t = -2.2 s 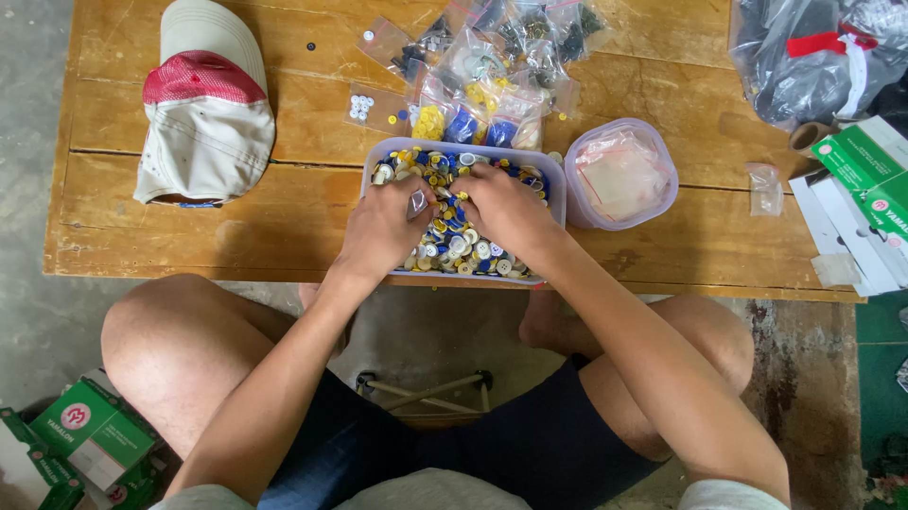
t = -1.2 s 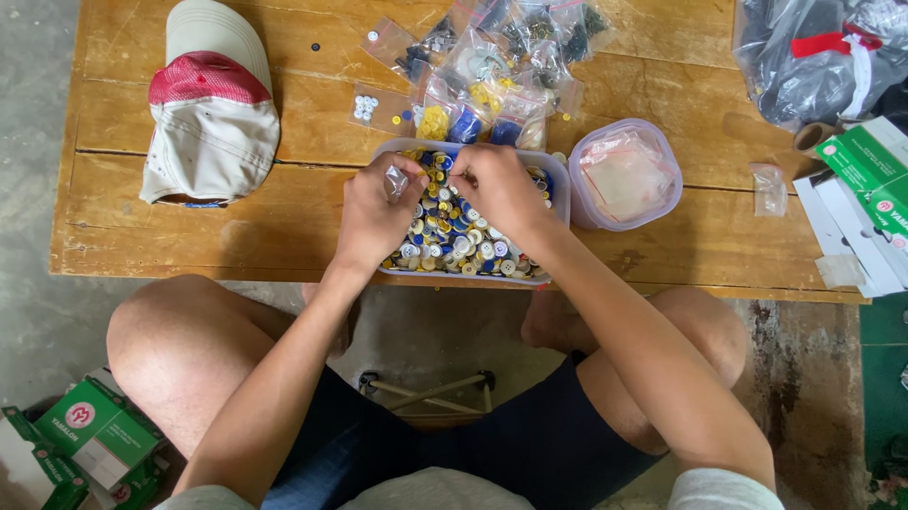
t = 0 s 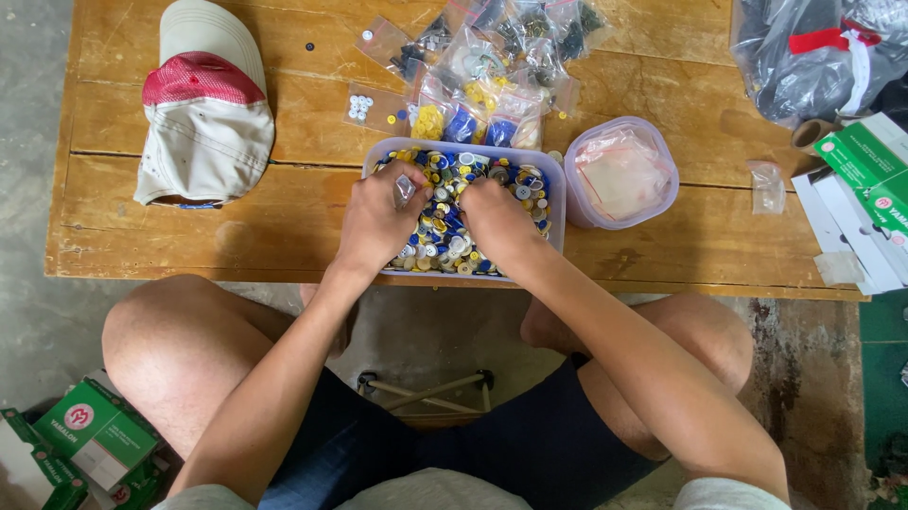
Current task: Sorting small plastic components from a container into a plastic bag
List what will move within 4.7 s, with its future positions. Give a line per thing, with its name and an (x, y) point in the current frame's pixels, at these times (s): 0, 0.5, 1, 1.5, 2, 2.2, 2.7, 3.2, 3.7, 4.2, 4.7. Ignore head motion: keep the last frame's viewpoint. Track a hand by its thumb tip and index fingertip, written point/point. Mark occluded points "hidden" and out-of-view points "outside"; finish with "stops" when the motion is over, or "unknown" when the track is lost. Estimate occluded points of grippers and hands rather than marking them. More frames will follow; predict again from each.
small clear zip bag: (404, 188) (409, 189) (406, 186) (415, 192) (422, 199) (416, 189) (407, 184) (435, 186) (434, 194) (432, 194) (407, 162)
bunch of orange-yellow buttons: hidden (450, 186) (450, 180) (451, 185) (455, 191) (458, 185) (458, 187) (477, 164) (460, 179) hidden hidden
left hand: (425, 195)/(427, 184) (441, 193)/(443, 181) (446, 185)/(446, 173) (447, 188)/(453, 178) (457, 203)/(461, 180) (459, 196)/(454, 166) (449, 175)/(443, 159) (453, 199)/(451, 137) (458, 213)/(445, 135) (456, 205)/(450, 172) (427, 153)/(429, 151)
right hand: (467, 215)/(471, 214) (457, 186)/(450, 179) (457, 184)/(447, 172) (457, 186)/(447, 170) (462, 192)/(445, 173) (467, 186)/(446, 167) (463, 188)/(445, 169) (483, 170)/(461, 144) (476, 174)/(443, 159) (453, 186)/(438, 174) (489, 212)/(501, 210)

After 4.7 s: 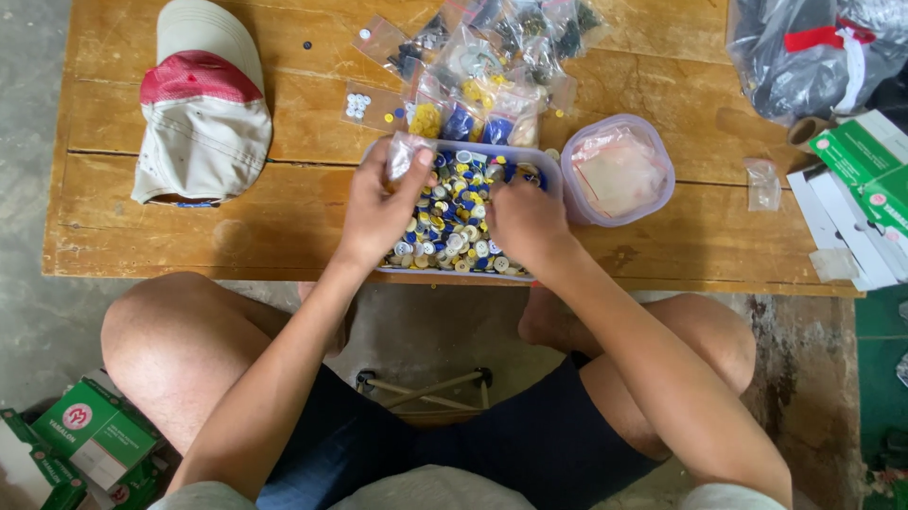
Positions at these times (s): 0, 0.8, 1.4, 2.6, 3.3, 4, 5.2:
small clear zip bag: (404, 159) (394, 157) (403, 161) (406, 170) (411, 170) (428, 203) (409, 178)
left hand: (425, 150)/(427, 148) (409, 143)/(419, 160) (418, 151)/(424, 160) (416, 150)/(427, 165) (422, 158)/(424, 170) (426, 219)/(430, 198) (445, 192)/(432, 173)
right hand: (486, 209)/(499, 207) (454, 226)/(438, 231) (489, 187)/(491, 180) (478, 195)/(457, 178) (477, 189)/(460, 178) (462, 237)/(462, 226) (451, 198)/(452, 183)

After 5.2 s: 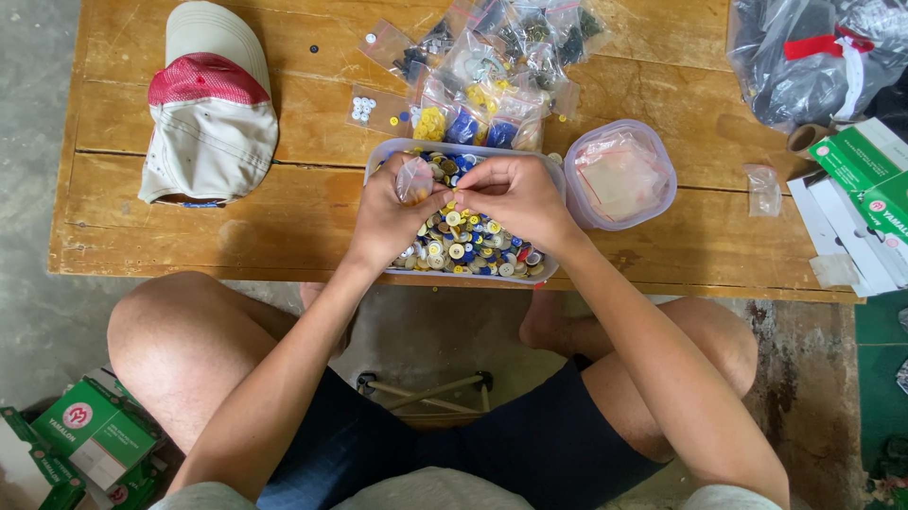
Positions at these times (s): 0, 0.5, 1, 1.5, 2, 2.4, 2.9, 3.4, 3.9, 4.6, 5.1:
small clear zip bag: (414, 180) (435, 196) (412, 172) (404, 169) (409, 163) (410, 163) (402, 171) (410, 184) stops
small yellow button: (455, 190) (460, 169) hidden hidden hidden hidden hidden hidden hidden hidden hidden
left hand: (450, 194)/(437, 175) (470, 205)/(461, 184) (434, 164)/(425, 157) (417, 145)/(433, 163) (442, 165)/(426, 158) (439, 164)/(427, 157) (425, 177)/(419, 162) (425, 183)/(415, 178) (426, 187)/(407, 191) (429, 193)/(405, 188) (427, 196)/(411, 186)
right hand: (455, 200)/(456, 185) (461, 180)/(461, 162) (475, 194)/(467, 193) (477, 203)/(469, 173) (464, 231)/(459, 225) (450, 229)/(438, 231) (454, 236)/(444, 234) (445, 226)/(441, 218) (457, 214)/(450, 209) (460, 215)/(456, 214) (466, 214)/(460, 212)

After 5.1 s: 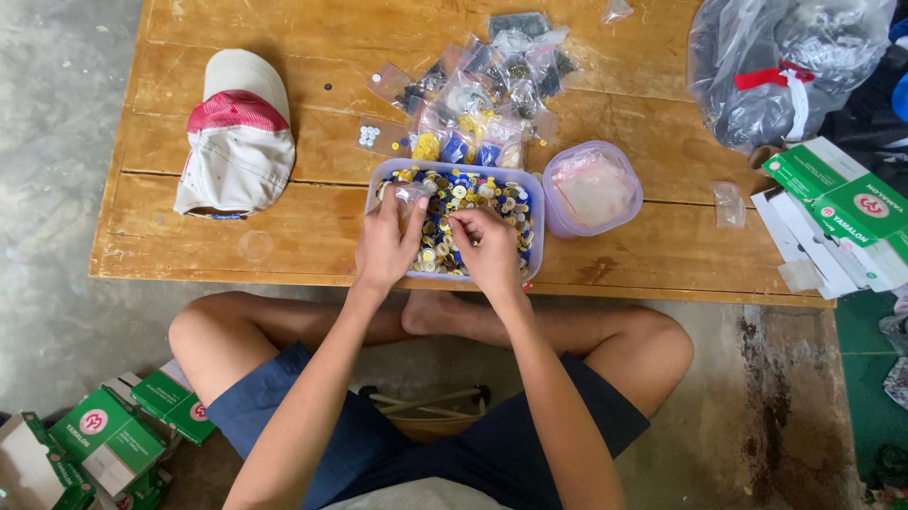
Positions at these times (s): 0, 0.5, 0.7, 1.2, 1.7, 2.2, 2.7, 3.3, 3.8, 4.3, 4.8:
small clear zip bag: (409, 200) (430, 213) (437, 224) (437, 223) (421, 201) (406, 197) (406, 193) (412, 196) (413, 192) (407, 191) (428, 209)
left hand: (423, 203)/(409, 195) (448, 224)/(438, 214) (452, 240)/(442, 221) (452, 237)/(443, 224) (437, 214)/(430, 191) (408, 199)/(410, 187) (402, 197)/(419, 181) (415, 204)/(410, 186) (421, 186)/(431, 177) (399, 180)/(407, 166) (443, 218)/(434, 206)
right hand: (457, 219)/(451, 217) (476, 210)/(472, 203) (462, 218)/(458, 212) (466, 219)/(446, 204) (477, 209)/(473, 207) (457, 228)/(449, 221) (473, 220)/(472, 200) (492, 218)/(483, 194) (485, 220)/(467, 196) (450, 227)/(449, 211) (461, 220)/(457, 215)

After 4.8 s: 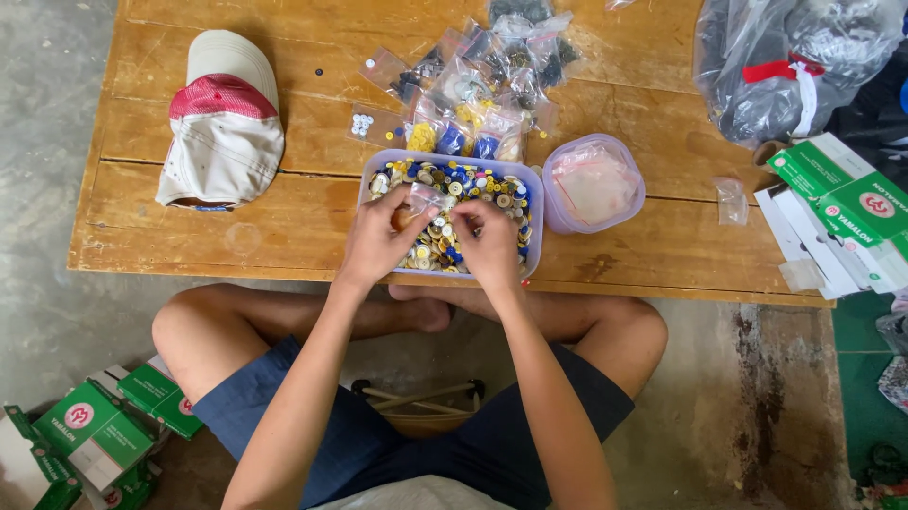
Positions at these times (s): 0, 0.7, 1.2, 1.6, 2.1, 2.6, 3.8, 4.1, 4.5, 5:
small clear zip bag: (421, 205) (428, 211) (394, 182) (381, 236) (412, 184) (397, 164) (383, 173) (394, 179) (387, 176) (404, 179)
left hand: (438, 215)/(428, 202) (440, 221)/(437, 202) (390, 186)/(403, 177) (382, 218)/(390, 208) (405, 159)/(429, 164) (412, 191)/(399, 132) (412, 201)/(390, 163) (422, 205)/(405, 172) (405, 197)/(397, 168) (409, 198)/(406, 173)
right hand: (456, 217)/(452, 211) (459, 209)/(449, 204) (441, 234)/(440, 221) (436, 232)/(439, 218) (442, 229)/(440, 217) (458, 225)/(451, 218) (466, 223)/(449, 213) (460, 227)/(441, 232) (458, 221)/(455, 221) (447, 227)/(444, 218)

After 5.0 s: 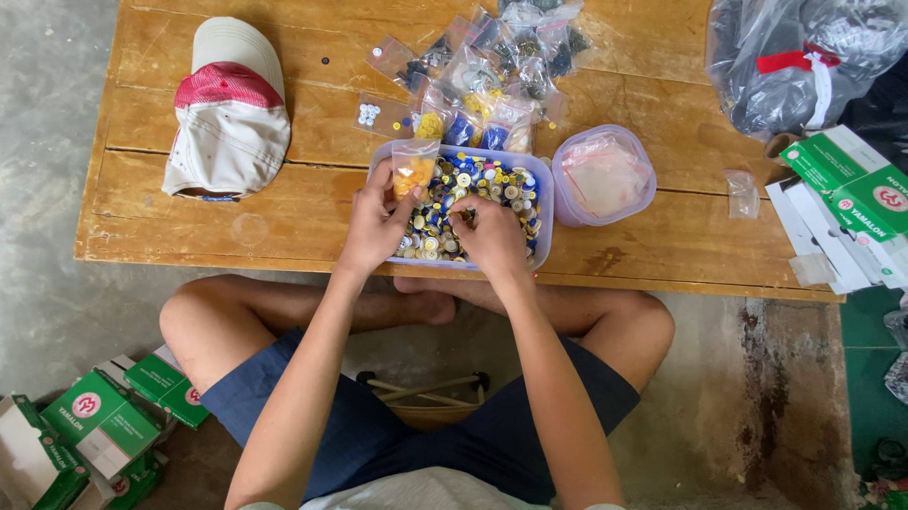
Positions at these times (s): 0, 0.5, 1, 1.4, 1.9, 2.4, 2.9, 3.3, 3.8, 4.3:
small clear zip bag: (413, 169) (417, 171) (435, 206) (427, 209) (437, 217) (444, 221) (436, 216) (427, 195) (408, 175) (409, 171)
left hand: (418, 189)/(415, 163) (427, 196)/(418, 162) (445, 218)/(447, 185) (440, 219)/(445, 203) (449, 225)/(455, 221) (465, 226)/(470, 214) (459, 223)/(462, 215) (438, 190)/(447, 200) (411, 181)/(410, 166) (415, 195)/(413, 171)
right hand: (455, 219)/(452, 210) (453, 218)/(454, 212) (463, 210)/(454, 209) (466, 208)/(459, 207) (470, 212)/(465, 192) (496, 209)/(480, 174) (460, 214)/(458, 193) (483, 205)/(477, 189) (469, 214)/(468, 201) (462, 226)/(453, 213)

